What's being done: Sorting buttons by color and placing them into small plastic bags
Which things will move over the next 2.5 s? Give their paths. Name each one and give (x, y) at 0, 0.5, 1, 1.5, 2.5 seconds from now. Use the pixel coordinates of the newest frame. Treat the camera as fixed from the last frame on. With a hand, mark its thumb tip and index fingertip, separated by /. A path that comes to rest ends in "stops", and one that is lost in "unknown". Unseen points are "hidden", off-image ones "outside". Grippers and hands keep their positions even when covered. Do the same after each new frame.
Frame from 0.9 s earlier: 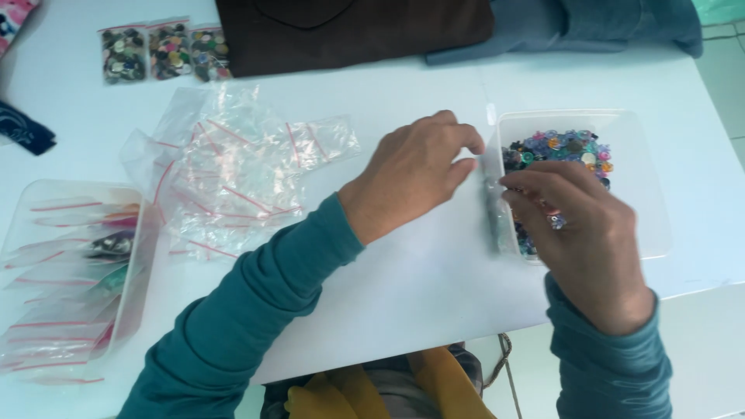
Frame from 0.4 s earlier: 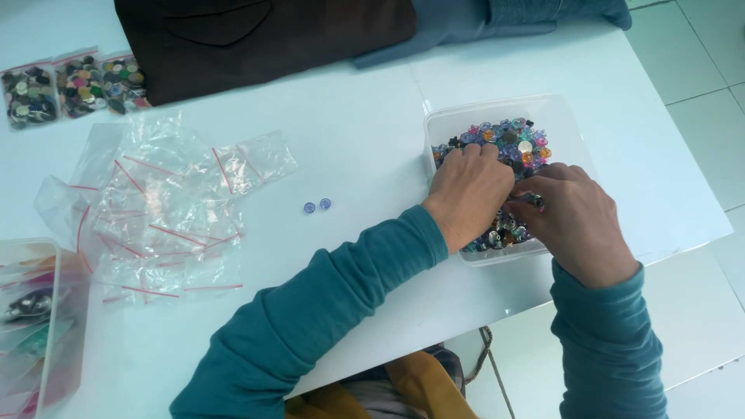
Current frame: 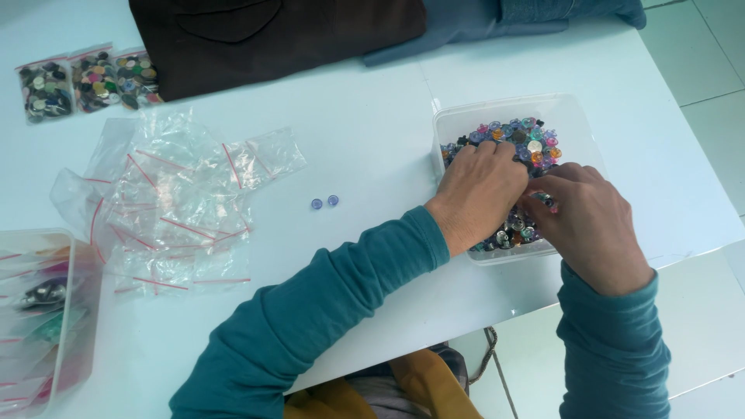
small translucent purple button: hidden (378, 193) (337, 225) (333, 222) (313, 228)
small translucent purple button: hidden (407, 200) (337, 222) stops
left hand: (510, 187)/(512, 188) (372, 209)/(356, 198) (320, 233)/(317, 223) (319, 224)/(315, 206) (521, 199)/(523, 199)
right hand: (527, 203)/(529, 191) (415, 204)/(415, 188) (349, 224)/(345, 213) (353, 220)/(346, 208) (535, 208)/(540, 193)

